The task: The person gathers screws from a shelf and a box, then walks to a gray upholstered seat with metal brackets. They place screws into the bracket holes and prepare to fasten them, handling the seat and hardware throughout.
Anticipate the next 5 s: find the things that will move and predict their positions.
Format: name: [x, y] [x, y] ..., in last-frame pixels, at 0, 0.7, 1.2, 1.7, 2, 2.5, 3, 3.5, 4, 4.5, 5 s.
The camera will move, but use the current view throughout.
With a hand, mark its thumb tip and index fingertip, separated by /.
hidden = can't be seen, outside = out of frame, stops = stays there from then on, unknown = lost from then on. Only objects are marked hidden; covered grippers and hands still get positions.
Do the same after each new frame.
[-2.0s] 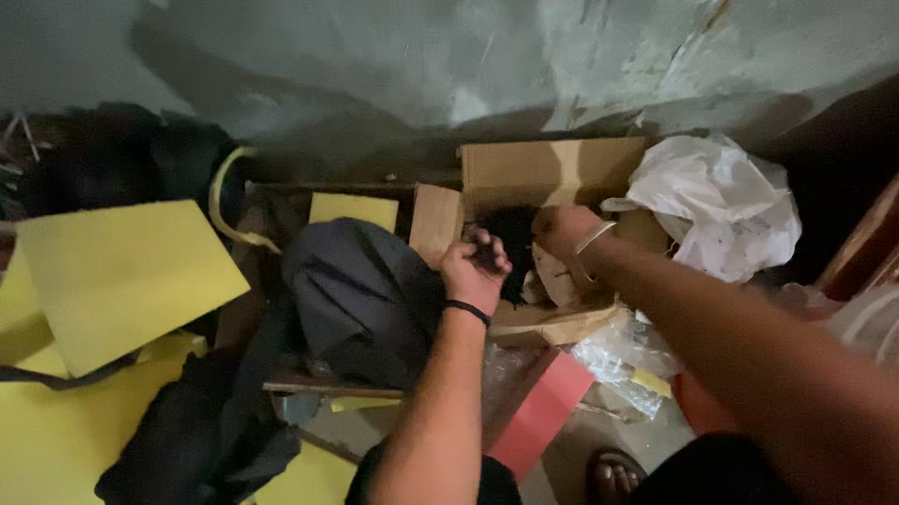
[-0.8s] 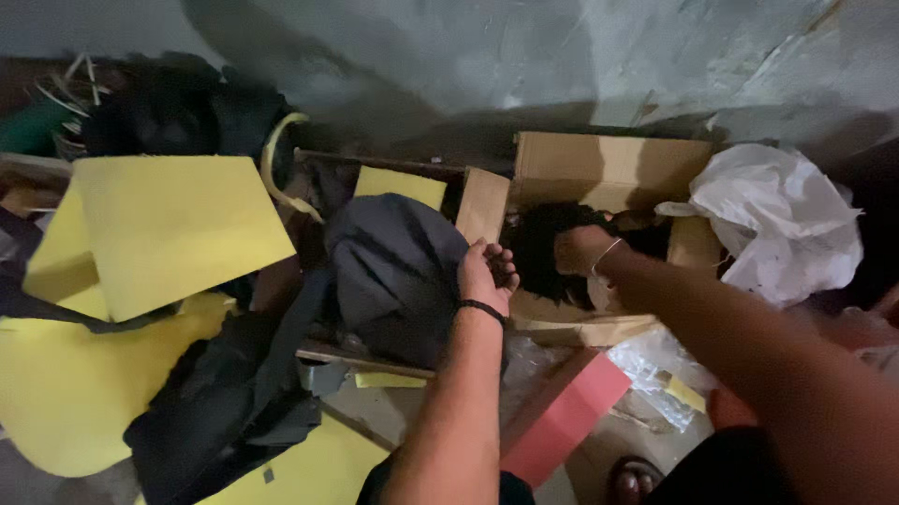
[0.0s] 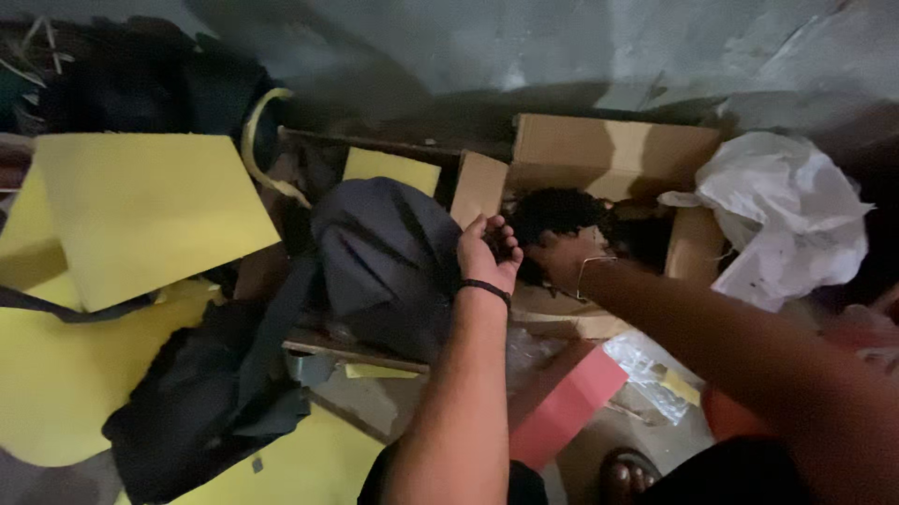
handful of black screws: [497, 245] [484, 246] [474, 251] [477, 247] [497, 247] [503, 241] [491, 245] [491, 248] [521, 255] [739, 400] hidden
left hand: [477, 219]/[496, 224] [469, 219]/[484, 224] [458, 220]/[473, 226] [462, 219]/[478, 222] [475, 221]/[493, 218] [482, 213]/[501, 219] [473, 217]/[492, 220] [474, 221]/[493, 225] [500, 222]/[522, 223] [705, 298]/[750, 349] unknown
right hand: [552, 281]/[531, 254] [558, 280]/[543, 267] [552, 290]/[541, 285] [571, 276]/[574, 267] [535, 207]/[530, 208] [545, 285]/[540, 243] [554, 291]/[556, 277] [576, 294]/[568, 286] [559, 232]/[553, 226] outside unknown

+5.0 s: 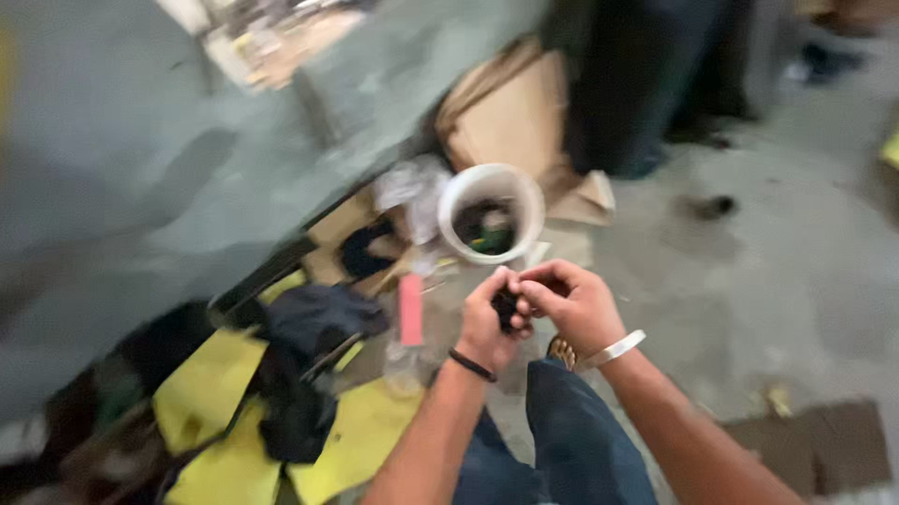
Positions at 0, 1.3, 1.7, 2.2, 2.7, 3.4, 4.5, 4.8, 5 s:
handful of black screws: [504, 307] outside outside outside outside outside outside outside outside
left hand: [503, 269]/[514, 290] outside outside outside outside outside outside outside outside
right hand: [529, 290]/[523, 286] outside outside outside outside outside outside outside outside

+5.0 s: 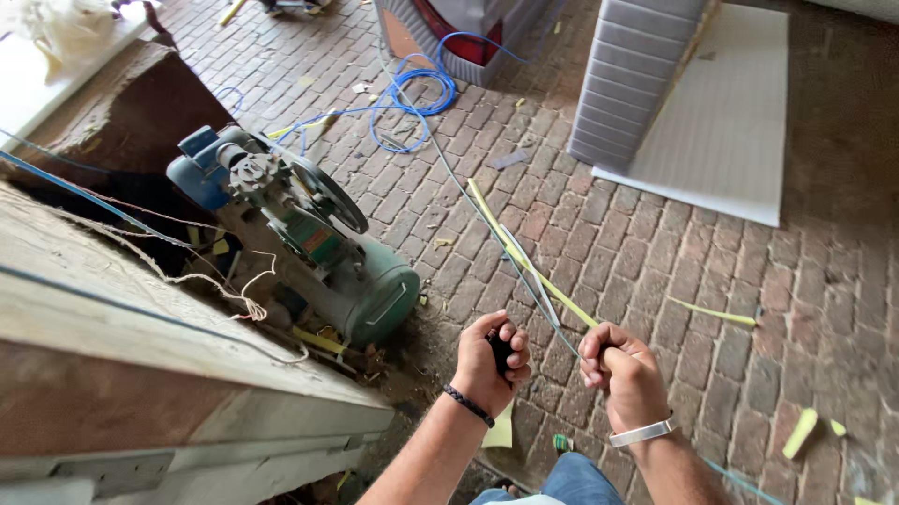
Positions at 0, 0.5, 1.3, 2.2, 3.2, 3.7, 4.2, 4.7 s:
handful of black screws: [500, 351] [449, 154] outside outside outside outside outside outside
left hand: [503, 314]/[501, 335] [439, 135]/[442, 145] outside outside outside outside outside outside
right hand: [600, 359]/[595, 355] [506, 128]/[499, 124] outside outside outside outside outside outside

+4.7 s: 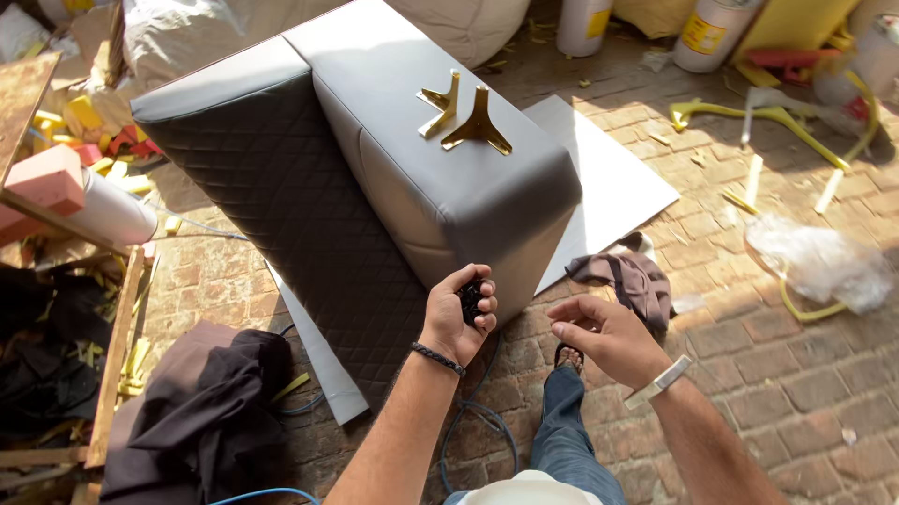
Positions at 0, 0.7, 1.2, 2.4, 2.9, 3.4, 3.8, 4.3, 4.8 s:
handful of black screws: [472, 299] [472, 191] [465, 164] [466, 165] [453, 174] [457, 177] [448, 148] [456, 43] [440, 42]
small bunch of black screws: hidden hidden hidden [476, 144] [481, 135] [497, 127] [498, 93] [420, 66] [409, 49]
left hand: [471, 269]/[480, 275] [462, 170]/[467, 173] [473, 151]/[464, 159] [453, 157]/[466, 161] [437, 162]/[449, 165] [432, 158]/[448, 169] [421, 132]/[438, 142] [431, 34]/[451, 43] [413, 35]/[432, 39]
right hand: [556, 329]/[551, 318] [504, 174]/[495, 169] [512, 157]/[505, 161] [477, 140]/[479, 147] [483, 132]/[487, 141] [502, 124]/[504, 133] [503, 91]/[504, 98] [423, 63]/[429, 71] [412, 47]/[416, 54]

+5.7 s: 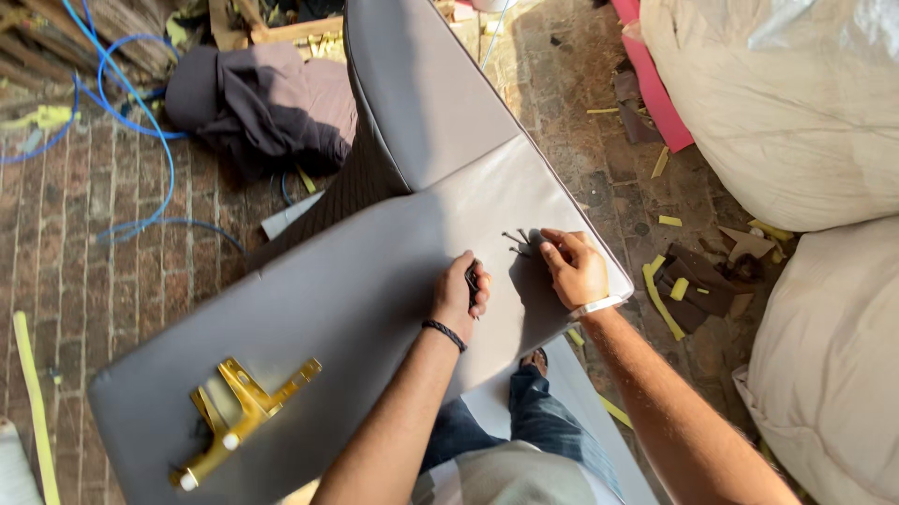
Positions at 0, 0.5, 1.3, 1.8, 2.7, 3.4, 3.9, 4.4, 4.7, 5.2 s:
handful of black screws: [472, 282] [501, 254] [471, 289] [451, 314] [213, 443] [248, 386] [278, 363] [437, 305] [594, 249] hidden
gold metal sofa leg bracket: [260, 403] [260, 403] [260, 403] [260, 403] [290, 371] [221, 376] [406, 315] [454, 312] stops
left hand: [469, 255]/[474, 273] [501, 237]/[504, 261] [470, 260]/[477, 284] [446, 285]/[454, 305] [153, 416]/[182, 441] [211, 354]/[229, 383] [250, 328]/[261, 357] [430, 266]/[436, 296] [600, 204]/[606, 233] [748, 96]/[730, 118]
right hand: [542, 244]/[540, 234] [523, 259]/[518, 243] [570, 245]/[570, 229] [564, 243]/[558, 232] [287, 399]/[278, 380] [294, 398]/[304, 385] [444, 317]/[436, 303] [535, 312]/[531, 296] [672, 270]/[667, 259] [713, 108]/[674, 115]

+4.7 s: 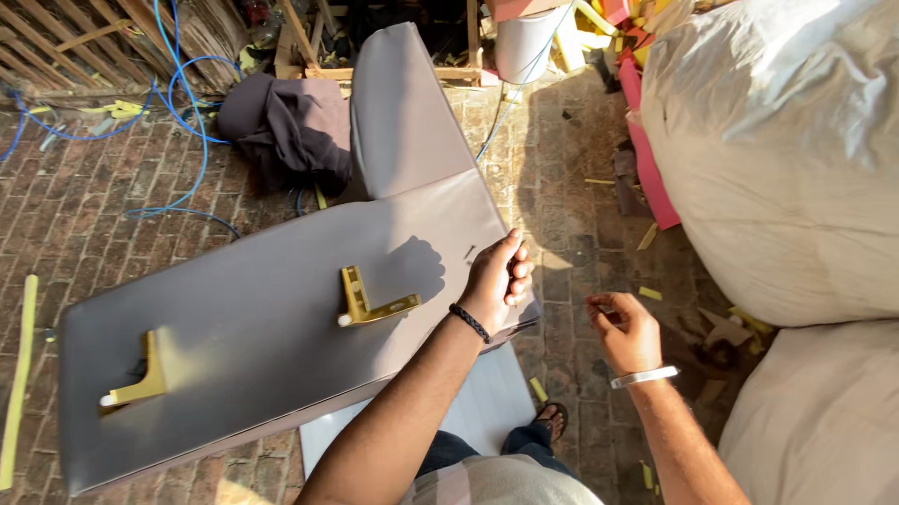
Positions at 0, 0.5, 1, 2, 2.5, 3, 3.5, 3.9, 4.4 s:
handful of black screws: [511, 274] hidden hidden outside outside outside outside stops
left hand: [516, 232]/[519, 258] [655, 165]/[645, 182] outside/[632, 2] outside outside outside outside outside outside
right hand: [590, 311]/[588, 301] [644, 177]/[608, 177] outside/[586, 2] outside outside outside outside outside outside

